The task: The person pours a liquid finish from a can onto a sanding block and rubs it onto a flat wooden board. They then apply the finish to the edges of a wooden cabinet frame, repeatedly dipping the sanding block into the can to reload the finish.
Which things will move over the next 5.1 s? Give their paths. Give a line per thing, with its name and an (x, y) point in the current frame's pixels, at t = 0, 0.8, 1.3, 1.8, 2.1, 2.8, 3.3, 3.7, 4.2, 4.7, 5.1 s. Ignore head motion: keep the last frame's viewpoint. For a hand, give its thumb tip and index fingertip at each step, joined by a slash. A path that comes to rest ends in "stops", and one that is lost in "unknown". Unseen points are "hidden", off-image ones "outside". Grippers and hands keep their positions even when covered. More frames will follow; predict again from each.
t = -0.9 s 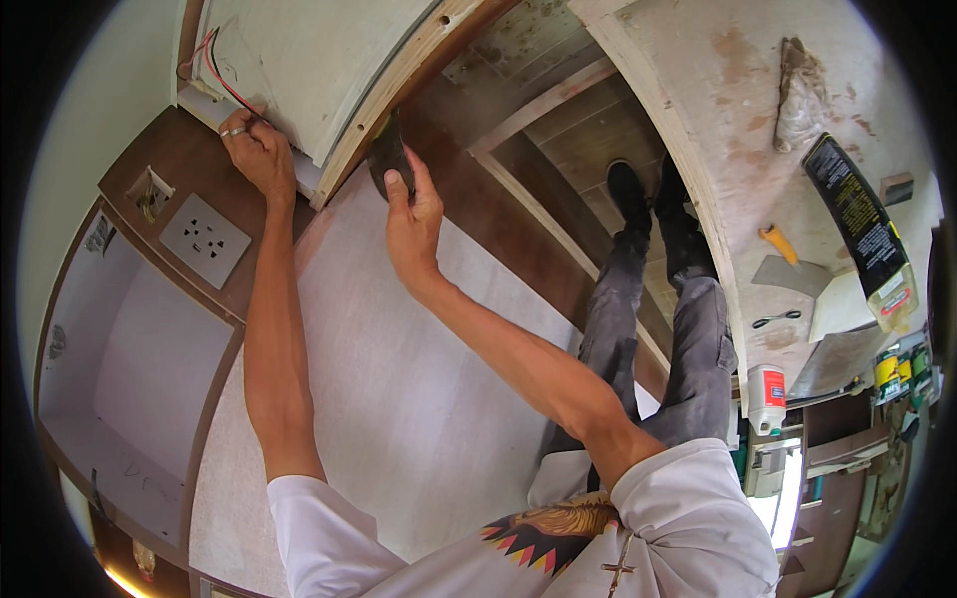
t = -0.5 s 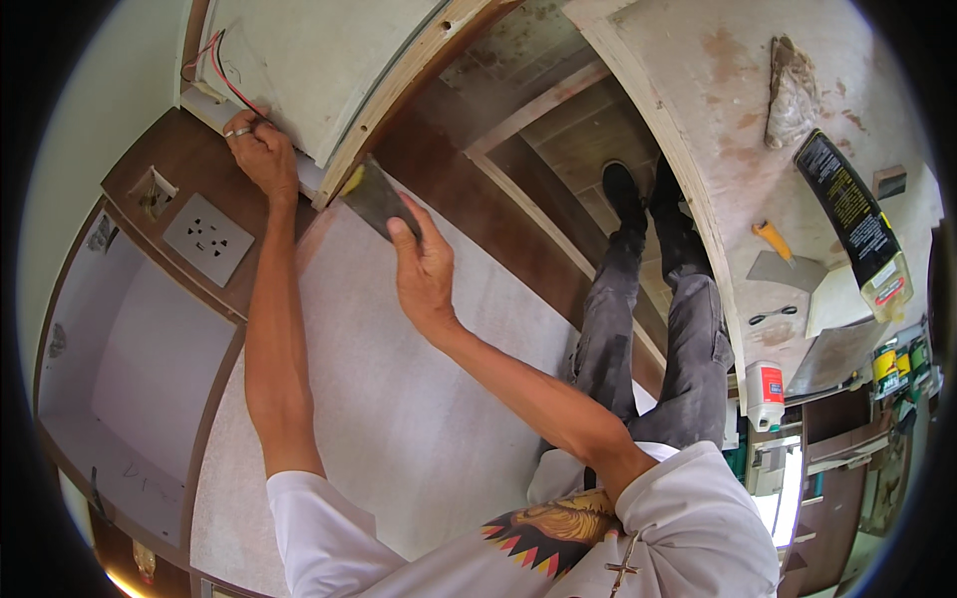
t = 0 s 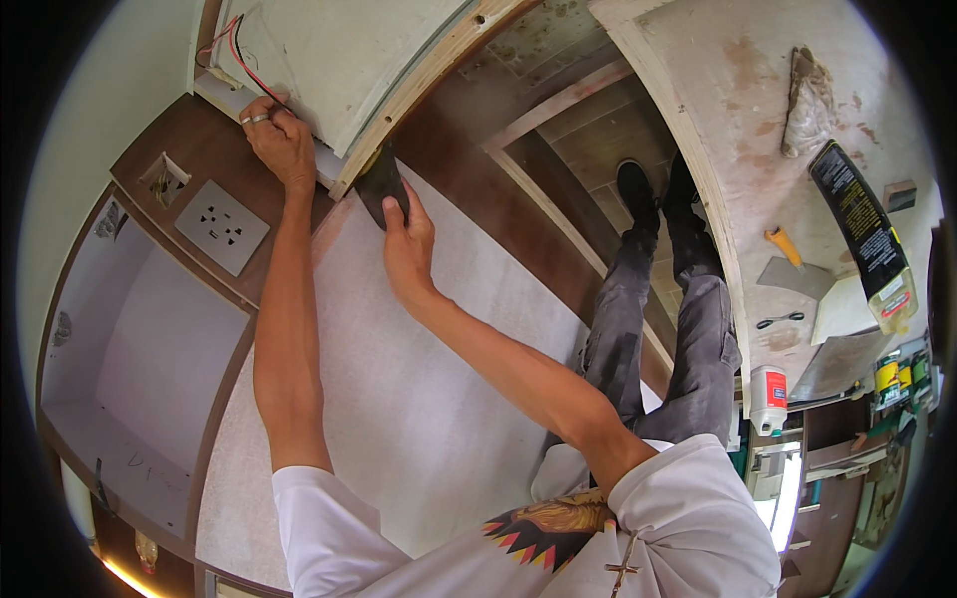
flat metal spreader blade: (380, 185) (388, 207) (420, 154) (404, 159) (455, 128) (421, 141) (479, 103) (447, 108) (505, 54) (499, 62) (517, 51)
right hand: (392, 196)/(397, 174) (398, 218)/(401, 197) (432, 164)/(440, 141) (414, 169)/(419, 143) (467, 139)/(469, 120) (431, 156)/(438, 128) (490, 115)/(496, 84) (459, 121)/(471, 86) (518, 64)/(543, 30) (519, 70)/(521, 47) (539, 55)/(540, 38)

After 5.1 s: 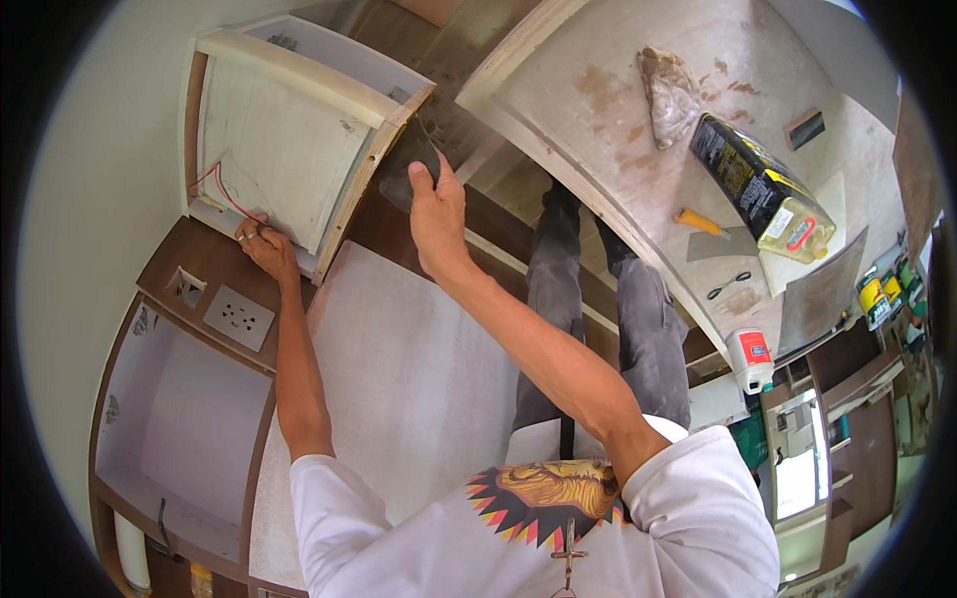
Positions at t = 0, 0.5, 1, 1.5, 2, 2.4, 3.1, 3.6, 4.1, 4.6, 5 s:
flat metal spreader blade: (407, 161) (415, 158) (410, 166) (409, 186) (395, 172) (380, 186) (483, 217) (707, 290) (767, 193) stops
left hand: (262, 230)/(262, 221) (263, 235)/(261, 223) (263, 235)/(263, 223) (262, 235)/(263, 223) (262, 235)/(262, 222) (262, 235)/(262, 224) (252, 233)/(247, 222) (378, 261)/(375, 252) (500, 352)/(499, 341) (517, 355)/(512, 341) (555, 335)/(553, 317)
right hand: (419, 164)/(423, 143) (425, 170)/(431, 151) (413, 184)/(420, 158) (414, 214)/(416, 184) (399, 192)/(407, 166) (376, 206)/(390, 176) (492, 231)/(487, 217) (689, 278)/(680, 265) (754, 185)/(748, 167) (756, 208)/(758, 192) (715, 311)/(717, 304)

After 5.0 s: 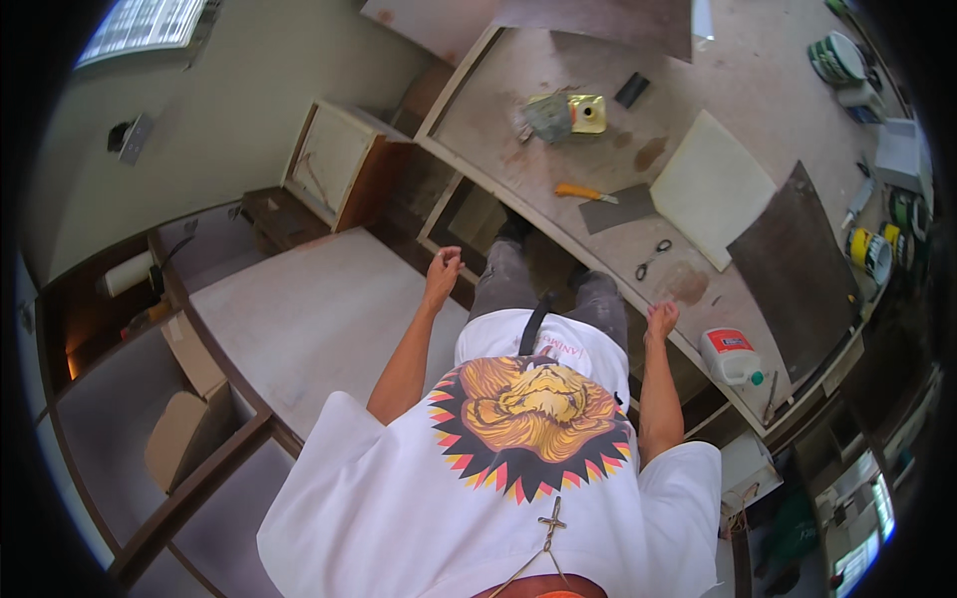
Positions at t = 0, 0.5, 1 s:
left hand: (456, 256)/(459, 249) (469, 199)/(472, 193) (575, 106)/(594, 87)
right hand: (660, 299)/(666, 299) (660, 260)/(669, 258) (589, 118)/(572, 102)

